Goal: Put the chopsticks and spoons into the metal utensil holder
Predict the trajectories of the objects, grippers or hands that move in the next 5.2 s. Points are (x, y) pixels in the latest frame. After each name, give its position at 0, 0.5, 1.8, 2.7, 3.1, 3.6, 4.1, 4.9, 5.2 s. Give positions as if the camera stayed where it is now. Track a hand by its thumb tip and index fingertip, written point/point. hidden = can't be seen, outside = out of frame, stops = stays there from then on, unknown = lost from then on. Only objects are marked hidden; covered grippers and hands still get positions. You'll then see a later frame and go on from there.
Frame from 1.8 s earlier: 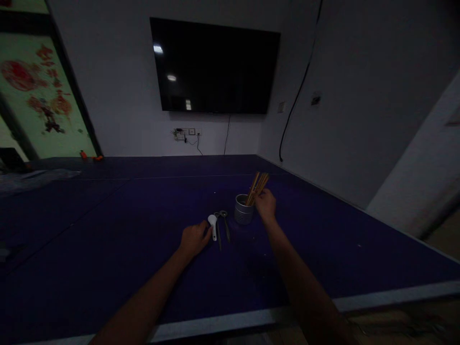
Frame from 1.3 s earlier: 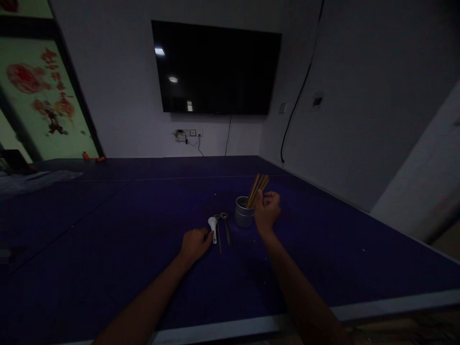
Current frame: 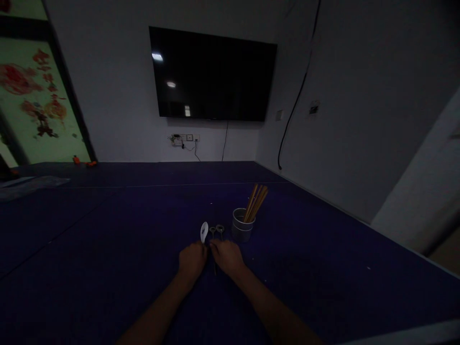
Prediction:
white ceramic spoon: (204, 235) (211, 229) (250, 216) (249, 215) stops
left hand: (205, 246)/(201, 251) (206, 246)/(208, 248) (212, 248)/(211, 249) (212, 249)/(211, 249) (212, 249)/(210, 250) (215, 250)/(210, 256) (218, 253)/(208, 261) (213, 256)/(207, 261) (211, 256)/(207, 261)
right hand: (212, 246)/(209, 245) (210, 246)/(201, 238) (245, 216)/(246, 219) (243, 217)/(246, 220) (241, 216)/(246, 217) (241, 217)/(248, 216) (248, 217)/(254, 211) (215, 246)/(215, 247) (214, 247)/(213, 250)

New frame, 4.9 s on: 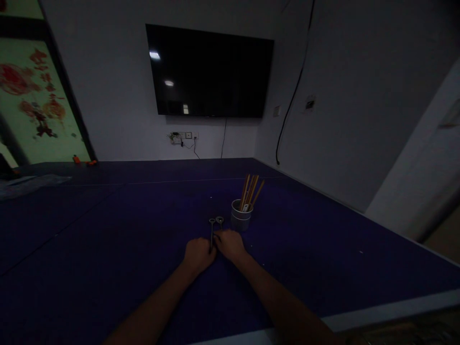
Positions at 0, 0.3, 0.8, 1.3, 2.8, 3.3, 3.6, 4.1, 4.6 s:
metal spoon: (212, 234) (211, 231) (209, 218) (246, 210) (252, 206) hidden hidden hidden hidden
left hand: (214, 246)/(208, 251) (211, 246)/(208, 251) (211, 239)/(209, 245) (215, 244)/(212, 251) (216, 243)/(211, 250) (221, 251)/(214, 256) (228, 271)/(218, 262) (230, 280)/(217, 266) (227, 271)/(216, 263)
right hand: (216, 237)/(215, 238) (215, 238)/(213, 241) (212, 235)/(204, 229) (246, 214)/(240, 210) (251, 206)/(249, 210) (251, 206)/(255, 201) (251, 209)/(259, 202) (218, 237)/(223, 239) (223, 231)/(222, 236)

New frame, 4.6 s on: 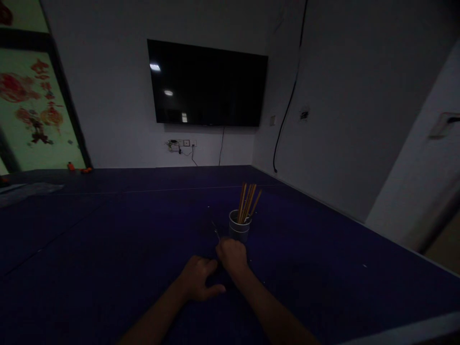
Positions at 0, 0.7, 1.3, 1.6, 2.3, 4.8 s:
metal spoon: (217, 234) (236, 206) (237, 211) (239, 211) (244, 215) hidden
metal utensil holder: (239, 226) (239, 226) (239, 226) (239, 226) (239, 226) (268, 221)
bundle of wooden chopsticks: (247, 203) (247, 203) (247, 203) (247, 203) (247, 203) (280, 202)
left hand: (225, 290)/(214, 279) (223, 282)/(212, 277) (219, 264)/(212, 272) (206, 258)/(213, 261) (199, 271)/(207, 275) (167, 241)/(181, 228)
right hand: (221, 244)/(220, 249) (244, 220)/(244, 221) (239, 221)/(237, 221) (240, 220)/(240, 223) (239, 221)/(240, 223) (254, 225)/(283, 219)

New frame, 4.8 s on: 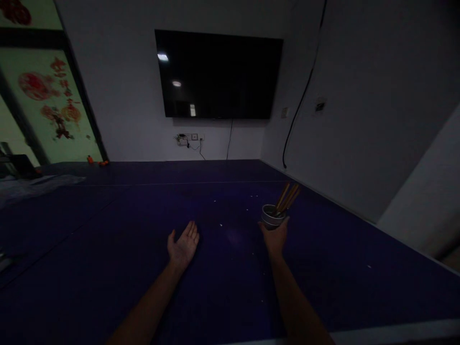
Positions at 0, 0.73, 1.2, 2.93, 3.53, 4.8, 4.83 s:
left hand: (176, 232)/(189, 221) (182, 227)/(209, 231) (188, 231)/(207, 240) unknown
right hand: (258, 221)/(288, 216) (199, 268)/(200, 232) (202, 263)/(194, 241) (211, 269)/(205, 249) (212, 260)/(217, 253) (211, 247)/(216, 251) (210, 248)/(215, 250)

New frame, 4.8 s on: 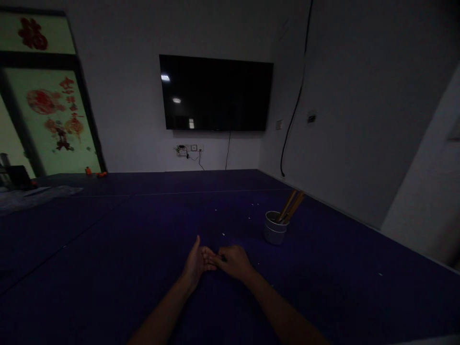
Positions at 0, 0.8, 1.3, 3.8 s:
left hand: (198, 235)/(212, 254) (206, 239)/(202, 253) (199, 237)/(195, 253) unknown
right hand: (213, 258)/(219, 262) (247, 226)/(245, 221) (262, 226)/(262, 218) (213, 249)/(207, 248)

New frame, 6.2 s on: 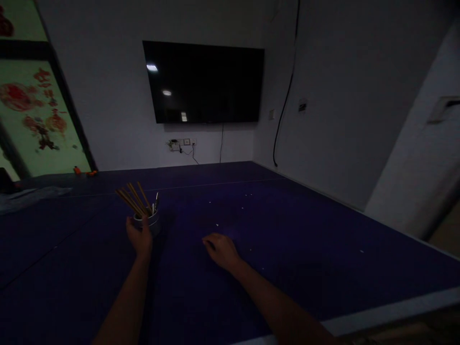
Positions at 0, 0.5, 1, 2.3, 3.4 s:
bundle of wooden chopsticks: (137, 201) (134, 199) (133, 200) (133, 201) (107, 249)

